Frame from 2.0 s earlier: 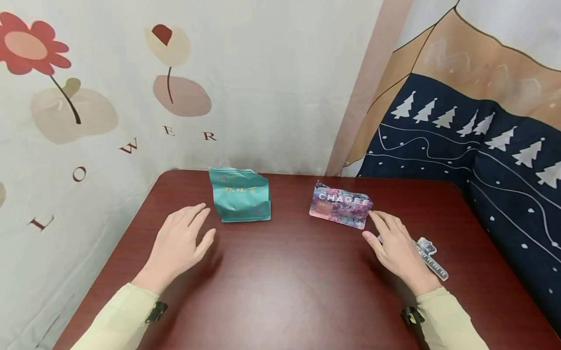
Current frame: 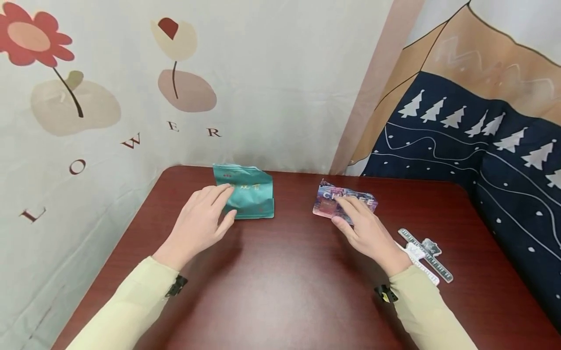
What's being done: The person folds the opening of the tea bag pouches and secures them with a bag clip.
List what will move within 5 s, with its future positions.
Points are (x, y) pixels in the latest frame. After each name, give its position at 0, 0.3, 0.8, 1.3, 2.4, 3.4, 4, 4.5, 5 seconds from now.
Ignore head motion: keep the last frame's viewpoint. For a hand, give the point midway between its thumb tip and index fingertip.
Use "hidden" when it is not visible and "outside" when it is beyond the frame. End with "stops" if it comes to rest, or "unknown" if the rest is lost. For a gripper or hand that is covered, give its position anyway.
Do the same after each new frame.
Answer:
left hand: (224, 199) (229, 193) (232, 187) (233, 182) (238, 172) (240, 170) (242, 171) stops
right hand: (327, 210) (321, 208) (314, 207) (306, 203) (285, 194) (273, 188) (265, 183) (260, 181) (260, 181)

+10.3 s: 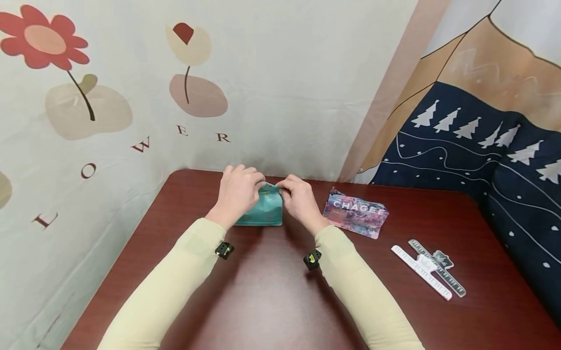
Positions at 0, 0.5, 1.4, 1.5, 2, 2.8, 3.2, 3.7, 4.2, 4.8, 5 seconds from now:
left hand: (256, 182) (255, 182) (257, 183) (257, 183) (248, 184) (248, 186) (248, 187) (247, 187) (246, 189) stops
right hand: (270, 188) (265, 189) (262, 186) (263, 187) (267, 190) (270, 192) (270, 193) (274, 194) (293, 198) (314, 207) (318, 210)

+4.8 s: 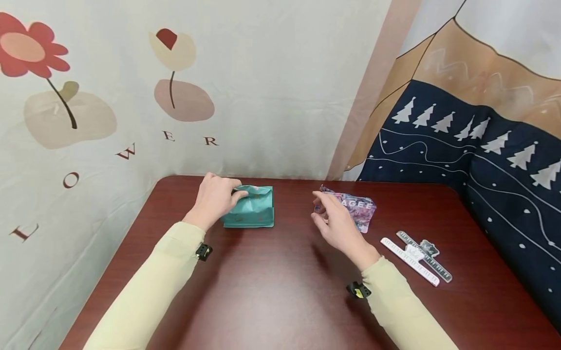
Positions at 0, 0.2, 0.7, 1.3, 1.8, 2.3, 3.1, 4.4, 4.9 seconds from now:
right hand: (304, 204) (309, 207) (326, 210) (339, 214) (348, 216) (356, 219) (377, 230) (405, 251) (404, 253)

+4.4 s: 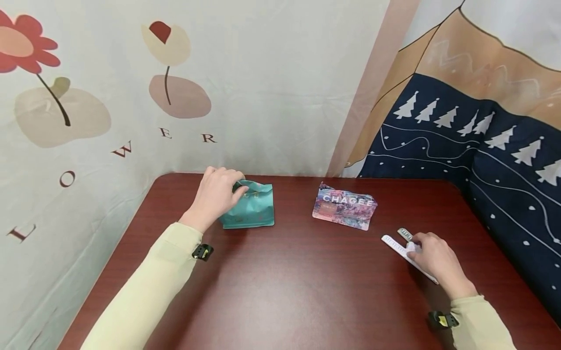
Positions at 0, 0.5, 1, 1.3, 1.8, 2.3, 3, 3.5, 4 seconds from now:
light purple bag clip: (409, 257) (409, 259) (406, 256) (403, 252) (395, 242) (384, 236) (368, 227) (355, 219) (342, 216)
right hand: (406, 249) (406, 251) (401, 253) (396, 250) (387, 244) (376, 236) (359, 222) (346, 218) (333, 216)

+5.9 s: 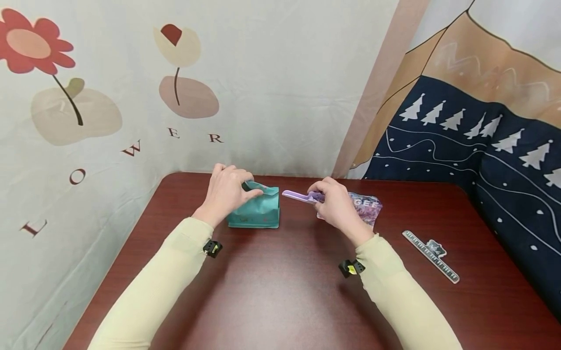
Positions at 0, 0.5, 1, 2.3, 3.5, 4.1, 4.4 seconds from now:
light purple bag clip: (311, 198) (304, 193) (299, 193) (291, 192) (287, 191) stops
right hand: (303, 199) (295, 193) (291, 192) (283, 191) (279, 191) stops

